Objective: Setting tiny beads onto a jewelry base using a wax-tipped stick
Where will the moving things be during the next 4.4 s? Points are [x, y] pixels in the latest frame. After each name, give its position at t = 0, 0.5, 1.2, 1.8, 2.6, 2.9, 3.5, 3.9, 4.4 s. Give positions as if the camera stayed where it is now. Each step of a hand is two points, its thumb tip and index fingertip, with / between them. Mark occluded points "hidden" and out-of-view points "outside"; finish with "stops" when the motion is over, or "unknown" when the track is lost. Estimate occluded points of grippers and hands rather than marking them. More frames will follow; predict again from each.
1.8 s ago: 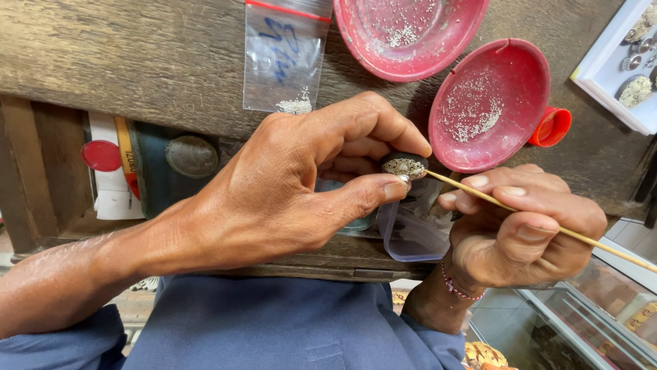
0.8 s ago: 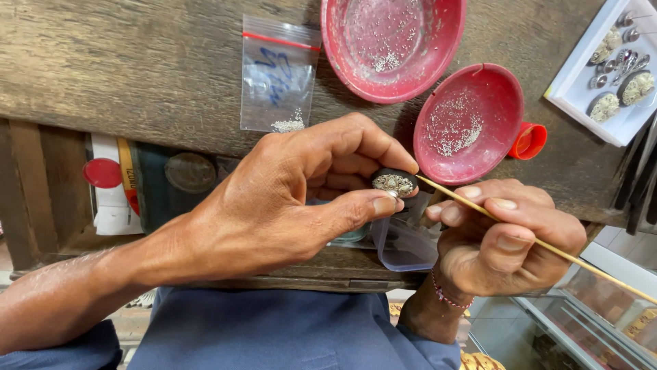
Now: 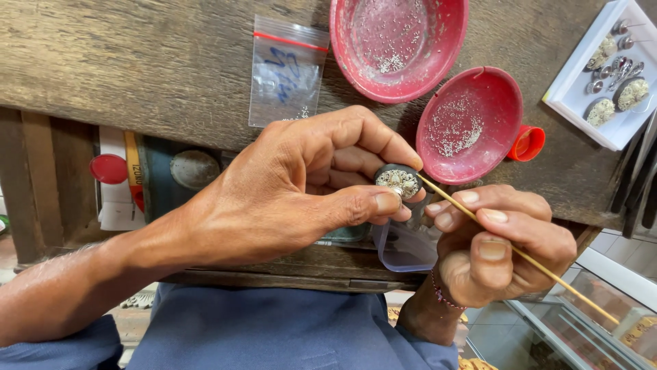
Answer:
ornate silver jewelry piece on a dark round base: [397, 182] [403, 179] [400, 175] [402, 172] [408, 163] [403, 165] stops
thin wax-tipped wooden stick: [518, 250] [525, 257] [642, 230] [631, 218] [552, 250] [527, 259] [507, 260] stops
left hand: [400, 209]/[416, 169] [403, 201]/[421, 162] [394, 198]/[406, 162] [399, 193]/[407, 159] [410, 184]/[413, 153] [409, 186]/[406, 154] [403, 191]/[403, 155] stops
right hand: [495, 234]/[501, 220] [499, 242]/[503, 228] [621, 185]/[598, 179] [630, 190]/[608, 187] [555, 246]/[551, 230] [510, 243]/[514, 226] [478, 230]/[477, 216] [472, 228]/[459, 211] [473, 229]/[461, 210]

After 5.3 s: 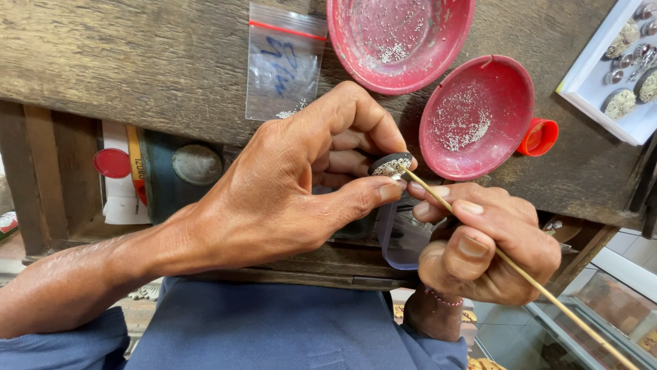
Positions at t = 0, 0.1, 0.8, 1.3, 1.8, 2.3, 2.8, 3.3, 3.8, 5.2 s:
thin wax-tipped wooden stick: [518, 269] [519, 269] [529, 257] [590, 245] [579, 208] [575, 205] [572, 203] [571, 203] [570, 200] [543, 256]
left hand: [398, 190]/[396, 150] [398, 191]/[396, 152] [397, 194]/[398, 153] [400, 189]/[407, 151] [400, 188]/[415, 147] [398, 187]/[413, 146] [395, 186]/[410, 146] [396, 188]/[410, 146] [397, 188]/[411, 146] [392, 199]/[400, 167]
right hand: [476, 235]/[464, 209] [476, 235]/[465, 210] [489, 232]/[476, 209] [578, 229]/[556, 212] [563, 176]/[539, 179] [558, 172]/[534, 175] [550, 171]/[530, 172] [547, 169]/[527, 170] [553, 169]/[528, 166] [549, 246]/[512, 220]

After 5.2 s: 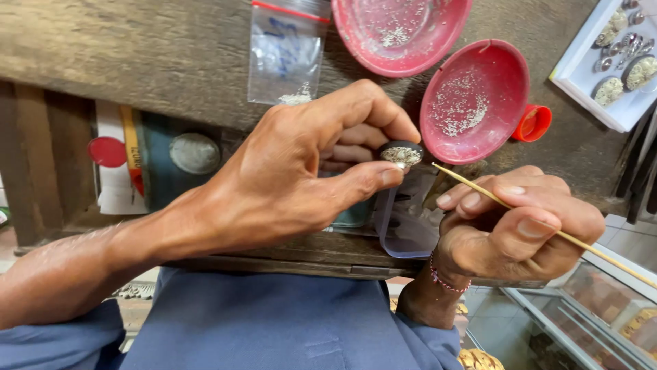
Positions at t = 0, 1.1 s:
right hand: [554, 213]/[514, 195] [526, 197]/[494, 185]

